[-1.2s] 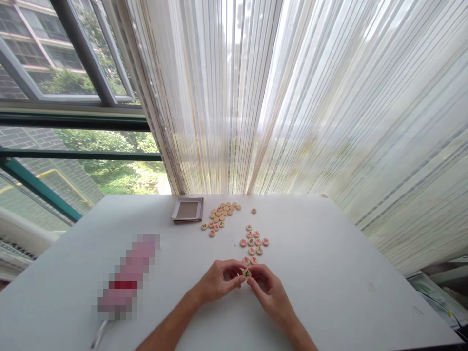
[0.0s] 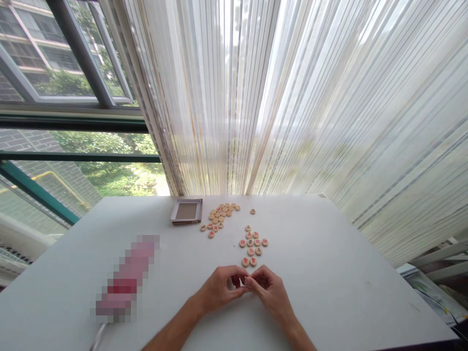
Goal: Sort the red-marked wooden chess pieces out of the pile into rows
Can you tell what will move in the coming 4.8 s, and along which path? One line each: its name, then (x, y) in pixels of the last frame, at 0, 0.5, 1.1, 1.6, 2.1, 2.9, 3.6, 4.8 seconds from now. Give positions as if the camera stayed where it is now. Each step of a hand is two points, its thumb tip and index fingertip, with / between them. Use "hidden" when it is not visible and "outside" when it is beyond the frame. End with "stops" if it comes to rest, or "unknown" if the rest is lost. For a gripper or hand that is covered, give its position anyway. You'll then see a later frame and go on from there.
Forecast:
left hand: (249, 290)/(250, 281) (247, 281)/(248, 272) (244, 274)/(248, 268) (248, 282)/(244, 276) (247, 279)/(244, 279) (246, 279)/(248, 268) (247, 287)/(248, 277) (248, 282)/(247, 270)
right hand: (249, 278)/(252, 282) (253, 274)/(248, 273) (250, 278)/(247, 272) (246, 286)/(243, 282) (245, 288)/(245, 283) (249, 281)/(248, 273) (247, 280)/(250, 280) (251, 279)/(247, 273)

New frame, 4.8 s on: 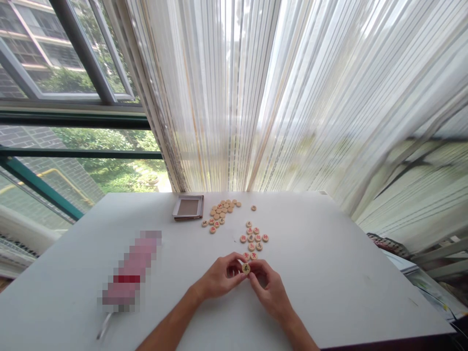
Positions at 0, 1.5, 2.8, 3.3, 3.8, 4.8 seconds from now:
green-marked wooden chess piece: (246, 267) (245, 270) (244, 267) (236, 261) (233, 231) (242, 224)
left hand: (248, 275)/(248, 265) (247, 271)/(245, 267) (246, 270)/(243, 265) (241, 258)/(237, 259) (236, 228)/(233, 227) (243, 221)/(242, 221)
right hand: (251, 272)/(248, 268) (250, 274)/(246, 272) (250, 273)/(247, 269) (271, 238)/(268, 235) (277, 218)/(275, 218) (278, 219)/(275, 219)

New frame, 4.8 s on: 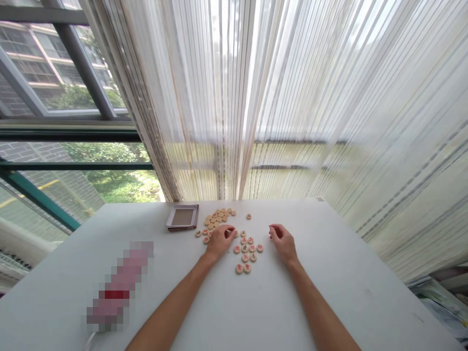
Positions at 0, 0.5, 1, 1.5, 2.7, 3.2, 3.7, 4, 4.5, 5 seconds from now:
red-marked wooden chess piece: (233, 213) (233, 213) (234, 215) (234, 217) (227, 244) (230, 282) (231, 285) (231, 283) (231, 288) (232, 292)
left hand: (236, 231)/(236, 231) (235, 230)/(236, 230) (236, 214)/(238, 210) (237, 220)/(238, 220) (223, 246)/(225, 240) (232, 290)/(232, 277) (232, 292)/(237, 279) (232, 291)/(235, 279) (233, 295)/(235, 284) (232, 299)/(235, 292)
right hand: (272, 227)/(270, 228) (271, 228)/(269, 228) (271, 228)/(269, 228) (271, 228)/(268, 228) (264, 238)/(263, 236) (236, 291)/(234, 282) (235, 292)/(233, 284) (234, 291)/(233, 283) (234, 291)/(234, 288) (234, 288)/(239, 294)

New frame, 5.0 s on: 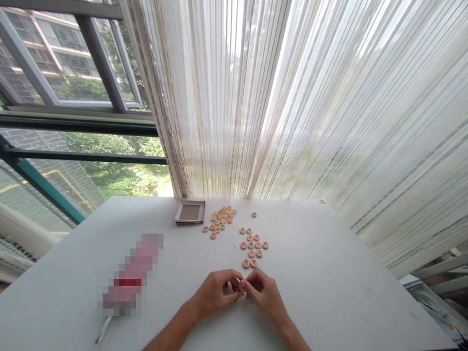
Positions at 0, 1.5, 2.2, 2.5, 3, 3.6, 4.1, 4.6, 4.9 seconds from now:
left hand: (242, 292)/(244, 285) (242, 282)/(241, 276) (243, 285)/(240, 286) (241, 281)/(241, 286) (239, 277)/(244, 275) (241, 283)/(243, 274) (243, 284)/(243, 275) (241, 289)/(243, 278) (241, 292)/(244, 284)
right hand: (243, 281)/(247, 287) (242, 286)/(241, 281) (240, 293)/(239, 288) (240, 291)/(239, 286) (242, 286)/(241, 279) (247, 282)/(243, 275) (246, 283)/(244, 279) (245, 286)/(245, 282) (243, 286)/(246, 284)

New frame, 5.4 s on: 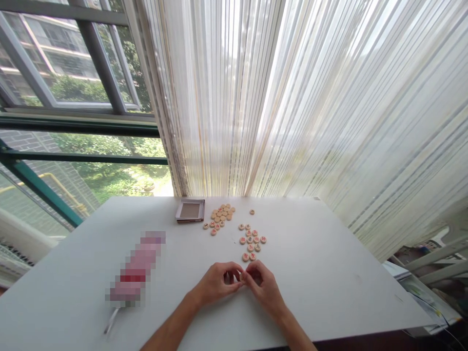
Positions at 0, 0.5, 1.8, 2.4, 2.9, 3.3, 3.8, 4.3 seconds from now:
left hand: (241, 283)/(244, 276) (243, 279)/(244, 270) (241, 274)/(242, 269) (242, 273)/(241, 271) (241, 270)/(241, 271) (238, 265)/(242, 266) (241, 275)/(243, 265) (244, 278)/(244, 270)
right hand: (245, 273)/(248, 276) (247, 272)/(246, 270) (245, 275)/(245, 267) (244, 277)/(244, 268) (243, 278)/(243, 269) (245, 276)/(244, 267) (246, 273)/(244, 270) (244, 274)/(245, 272)

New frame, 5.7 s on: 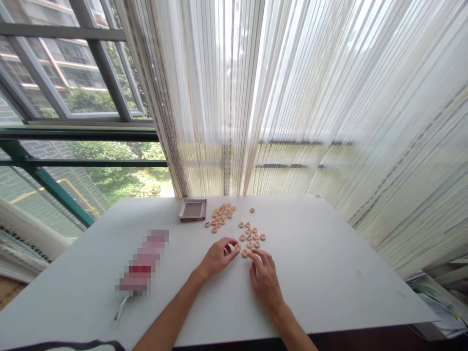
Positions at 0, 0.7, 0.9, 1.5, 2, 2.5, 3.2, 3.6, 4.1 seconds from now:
right hand: (256, 265)/(247, 252) (255, 268)/(244, 253) (256, 268)/(245, 253) (257, 269)/(244, 253) (258, 268)/(246, 252) (260, 265)/(250, 250) (261, 259)/(250, 244) (262, 258)/(252, 244) (268, 257)/(258, 244)

